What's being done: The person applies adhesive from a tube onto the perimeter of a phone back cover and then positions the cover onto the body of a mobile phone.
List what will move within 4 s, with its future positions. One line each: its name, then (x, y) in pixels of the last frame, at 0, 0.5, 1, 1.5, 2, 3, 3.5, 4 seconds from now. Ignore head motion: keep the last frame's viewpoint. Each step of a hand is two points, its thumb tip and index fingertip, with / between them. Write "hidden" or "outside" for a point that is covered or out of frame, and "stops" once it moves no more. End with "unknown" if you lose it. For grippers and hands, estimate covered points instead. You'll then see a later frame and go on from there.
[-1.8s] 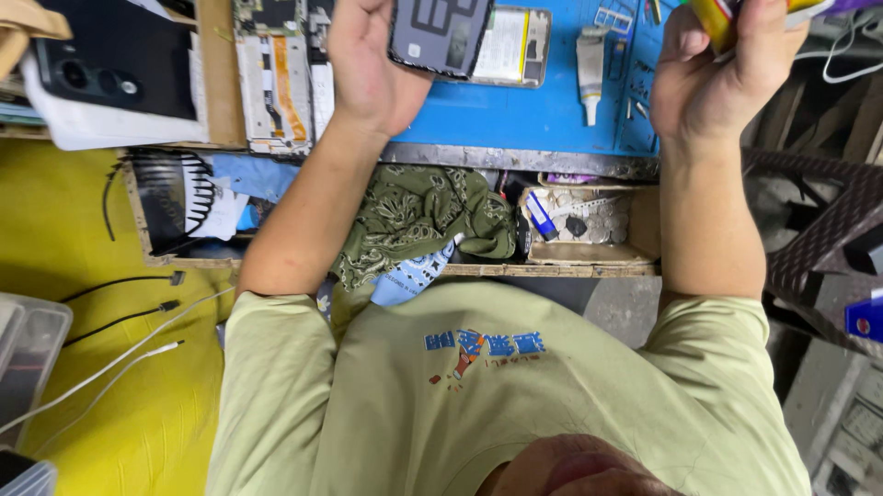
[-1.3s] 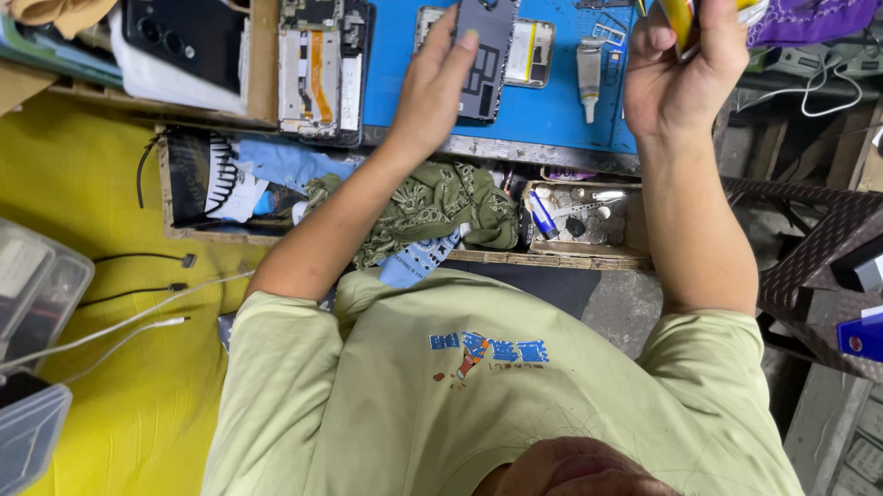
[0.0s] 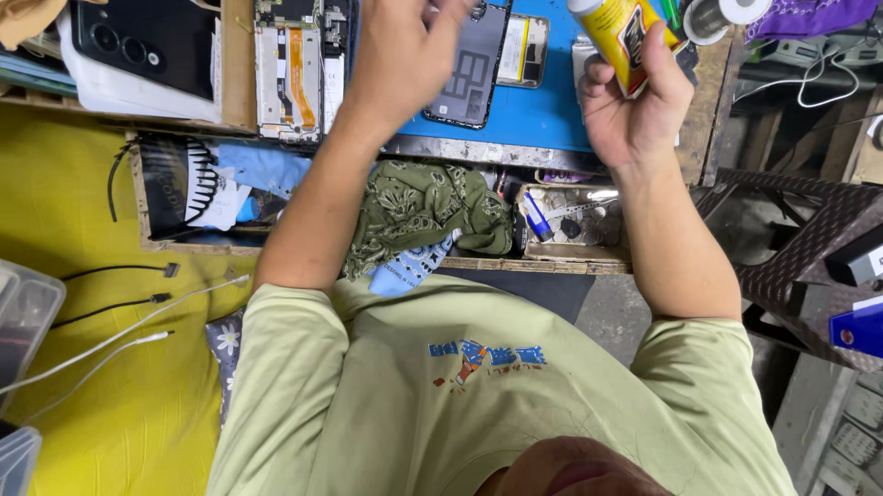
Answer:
yellow adhesive tube: (624, 39) (583, 55) (580, 68) (574, 67) (573, 56) (555, 62) outside hidden
small white tube cap: hidden (469, 16) (464, 33) (466, 39) (468, 28) hidden hidden hidden
right hand: (668, 20)/(628, 6) (614, 28)/(567, 27) (608, 51)/(567, 53) (603, 49)/(571, 43) (587, 58)/(586, 32) (568, 60)/(563, 33) (585, 84)/outside (572, 51)/outside

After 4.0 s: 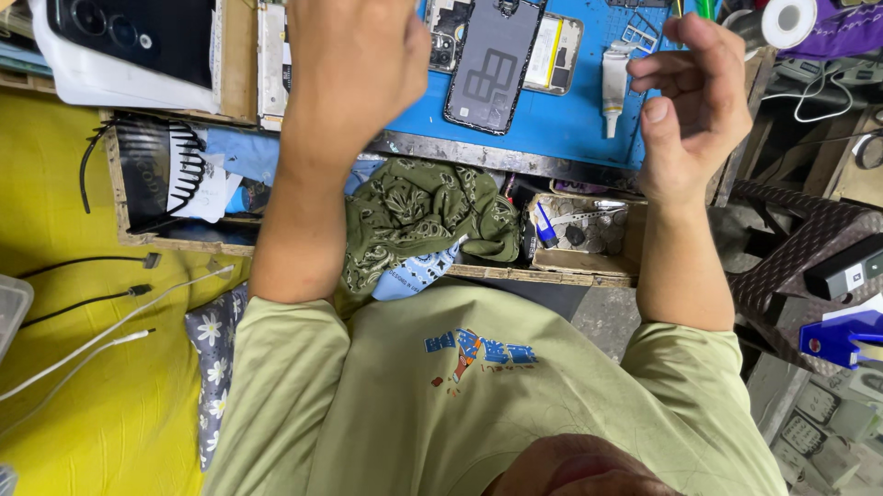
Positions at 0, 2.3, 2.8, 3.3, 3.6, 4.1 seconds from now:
dark phone back cover: (494, 62) hidden hidden (495, 35) (521, 40) (542, 47)
right hand: (649, 89)/outside (563, 113)/(570, 103) (855, 76)/(863, 59) (523, 223)/(519, 215) (581, 88)/(585, 65) (655, 34)/outside

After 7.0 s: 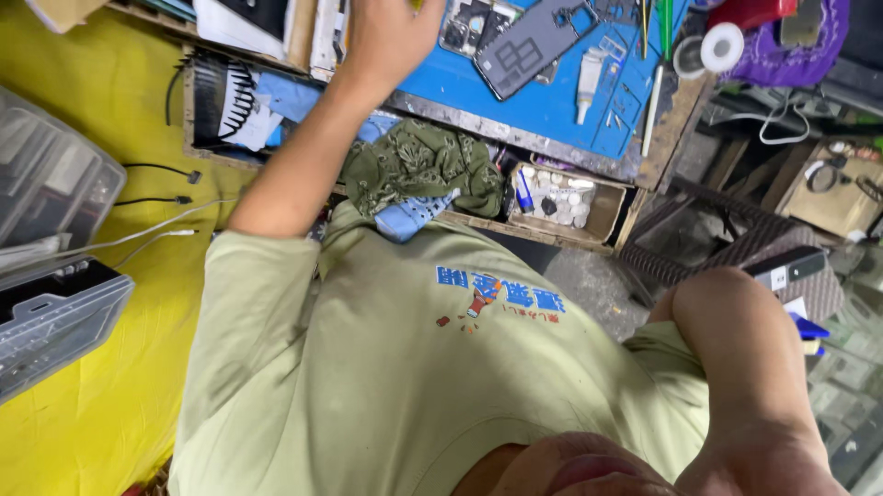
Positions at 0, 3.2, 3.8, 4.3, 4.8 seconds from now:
crumpled white tissue: hidden (578, 187) (574, 179) (582, 188) (561, 197)

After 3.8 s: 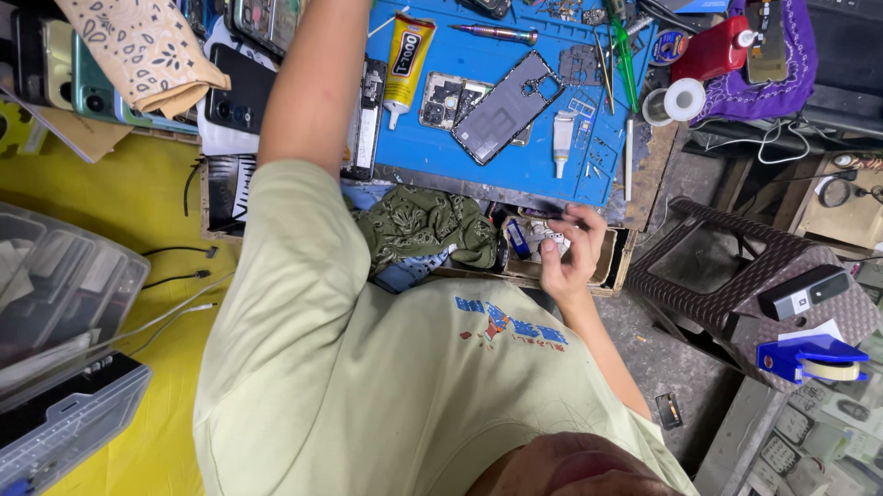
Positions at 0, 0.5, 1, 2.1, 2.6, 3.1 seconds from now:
crumpled white tissue: (556, 244) (564, 253) (547, 261) (525, 239) stops
right hand: (544, 232)/(551, 216) (556, 239)/(561, 225) (534, 244)/(540, 233) (506, 222)/(509, 208) (510, 223)/(514, 211) (514, 222)/(517, 208)

